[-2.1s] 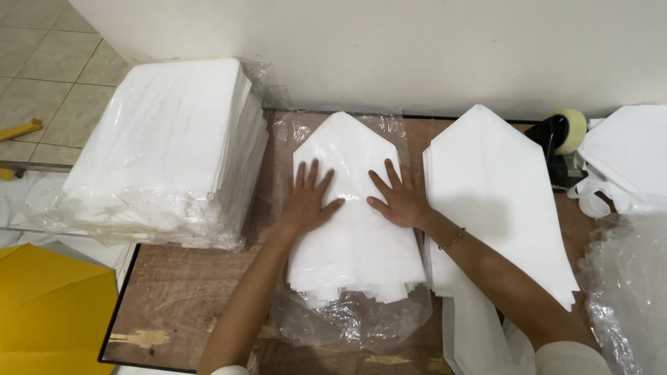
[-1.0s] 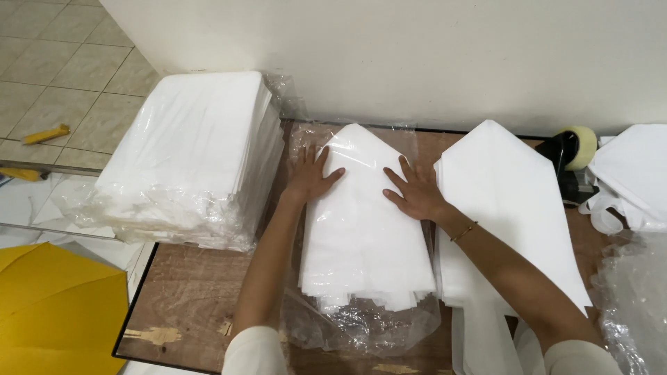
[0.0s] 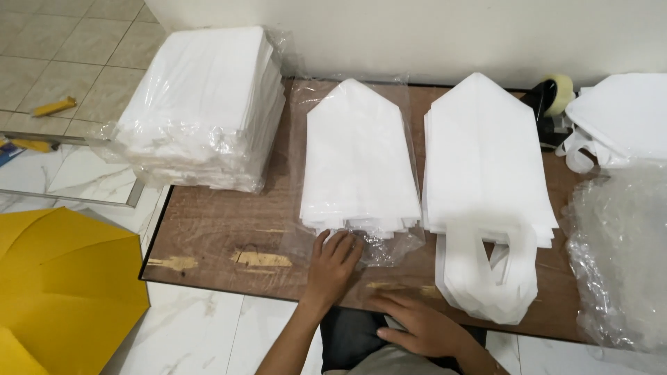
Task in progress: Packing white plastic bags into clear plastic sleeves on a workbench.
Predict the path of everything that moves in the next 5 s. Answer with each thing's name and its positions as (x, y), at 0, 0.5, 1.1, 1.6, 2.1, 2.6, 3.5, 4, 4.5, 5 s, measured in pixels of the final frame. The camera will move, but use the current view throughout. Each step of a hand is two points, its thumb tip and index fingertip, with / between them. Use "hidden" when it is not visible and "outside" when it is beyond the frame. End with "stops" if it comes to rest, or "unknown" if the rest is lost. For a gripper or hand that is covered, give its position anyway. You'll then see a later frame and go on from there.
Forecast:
left hand: (358, 255)/(362, 245) (368, 258)/(373, 250) (370, 265)/(373, 253) (357, 253)/(364, 243) (359, 261)/(369, 245) (477, 240)/(463, 207) (495, 227)/(471, 198) (473, 216)/(465, 195) (483, 213)/(477, 201) (471, 219)/(471, 206)
right hand: (380, 331)/(369, 298) (345, 260)/(344, 229) (349, 236)/(350, 240) (352, 237)/(348, 235) (366, 278)/(368, 261) (527, 214)/(541, 202) (564, 207)/(568, 205) (554, 233)/(576, 205) (567, 242)/(583, 219) (543, 269)/(552, 248)

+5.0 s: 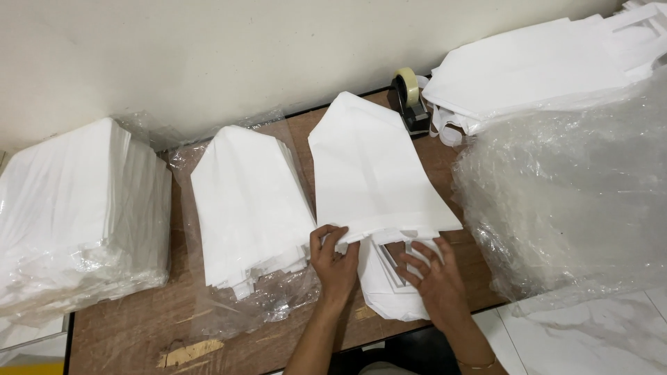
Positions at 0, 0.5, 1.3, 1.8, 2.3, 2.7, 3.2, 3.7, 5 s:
bunch of white handled bags: (375, 172) (401, 203) (430, 252) (376, 342) (343, 344) (322, 357) (290, 329) (259, 268) (240, 199)
left hand: (355, 238)/(348, 227) (386, 274)/(381, 267) (245, 314)/(250, 306) (245, 275)/(240, 285) (268, 271)/(256, 281) (279, 267)/(274, 274) (290, 282)/(281, 286) (252, 297)/(242, 309) (245, 319)/(241, 317)
right hand: (431, 260)/(435, 235) (418, 236)/(413, 222) (491, 297)/(483, 283) outside/(449, 363) outside outside outside/(330, 352) (272, 328)/(278, 317) (247, 230)/(237, 226)

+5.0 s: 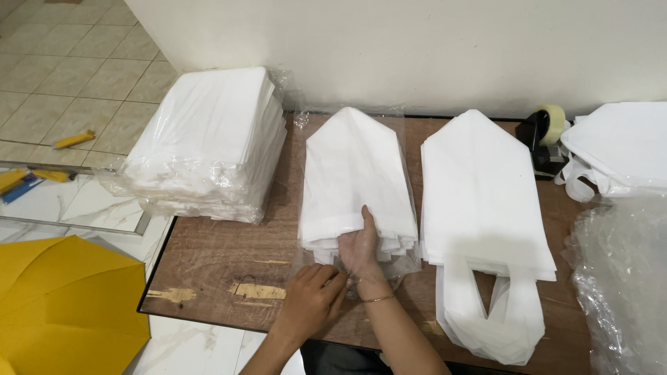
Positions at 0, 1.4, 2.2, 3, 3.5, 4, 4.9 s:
bunch of white handled bags: (483, 193) (483, 193) (483, 193) (483, 193) (492, 190) (491, 191) (500, 187)
left hand: (346, 281)/(344, 279) (339, 290)/(347, 282) (333, 290)/(342, 284) (362, 305)/(362, 277) (487, 255)/(461, 224) (489, 265)/(470, 236) (471, 226)/(483, 223)
right hand: (364, 204)/(351, 198) (342, 283)/(345, 258) (341, 272)/(338, 254) (366, 324)/(361, 304) (544, 244)/(570, 235) (555, 247)/(565, 244) (639, 289)/outside

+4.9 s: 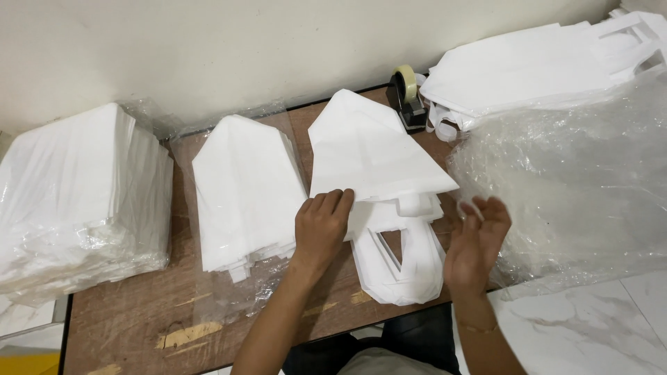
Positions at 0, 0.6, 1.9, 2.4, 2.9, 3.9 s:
bunch of white handled bags: (370, 154) (406, 196) (386, 183) (393, 200) (398, 209) (383, 206)
left hand: (343, 201)/(351, 196) (398, 249)/(401, 246) (361, 229)/(392, 234) (383, 260)/(402, 264) (398, 286)/(410, 282) (394, 277)/(395, 280)
right hand: (473, 210)/(492, 198) (416, 230)/(412, 217) (427, 261)/(466, 225) (443, 250)/(436, 214) (430, 237)/(414, 229) (399, 249)/(405, 249)

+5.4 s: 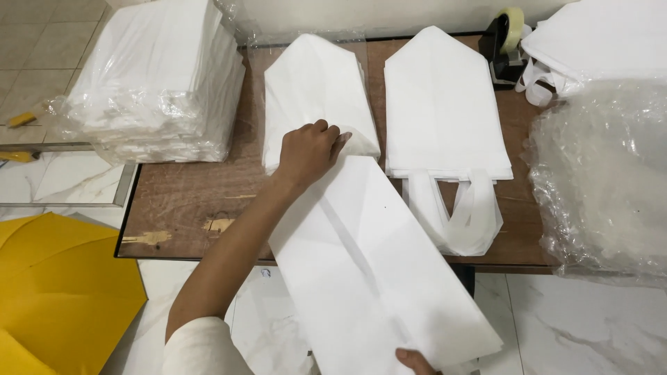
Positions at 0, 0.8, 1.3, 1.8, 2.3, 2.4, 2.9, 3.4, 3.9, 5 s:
bunch of white handled bags: (375, 266) (339, 231) (328, 164) (315, 118) (318, 99) stops
left hand: (341, 139)/(333, 140) (366, 158)/(342, 163) (310, 176)/(310, 174) (292, 183)/(294, 187) (294, 190)/(293, 189) (295, 191)/(294, 190) (291, 194)/(293, 188) (290, 210)/(298, 205) (291, 211)/(301, 194) (441, 153)/(425, 122)
right hand: (377, 343)/(382, 323) (347, 287)/(355, 264) (329, 212)/(336, 202) (304, 147)/(305, 153) (314, 121)/(310, 120) (313, 118)/(307, 118) (312, 157)/(315, 154) (303, 173)/(302, 157) (320, 199)/(309, 176) (490, 141)/(515, 135)

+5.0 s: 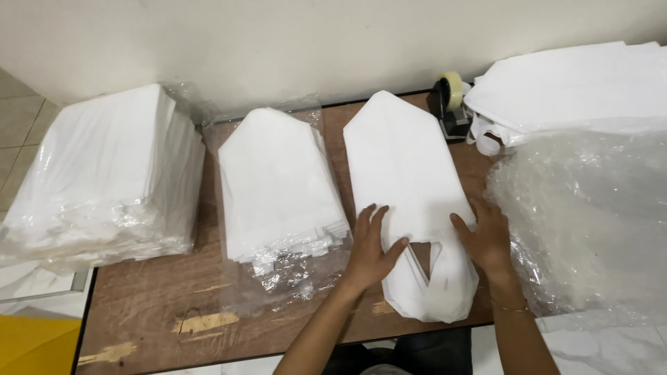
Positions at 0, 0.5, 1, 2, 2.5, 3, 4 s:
bunch of white handled bags: (403, 169) (408, 170) (410, 167) (428, 214) (447, 256) (405, 343) (356, 334)
left hand: (405, 242)/(385, 209) (409, 239)/(388, 210) (390, 228)/(396, 205) (413, 281)/(434, 274) (275, 289)/(282, 279) (292, 230)/(282, 231) (290, 229)/(304, 228)
right hand: (450, 214)/(471, 202) (467, 210)/(474, 206) (485, 195)/(483, 180) (447, 254)/(444, 252) (490, 317)/(487, 318) outside outside

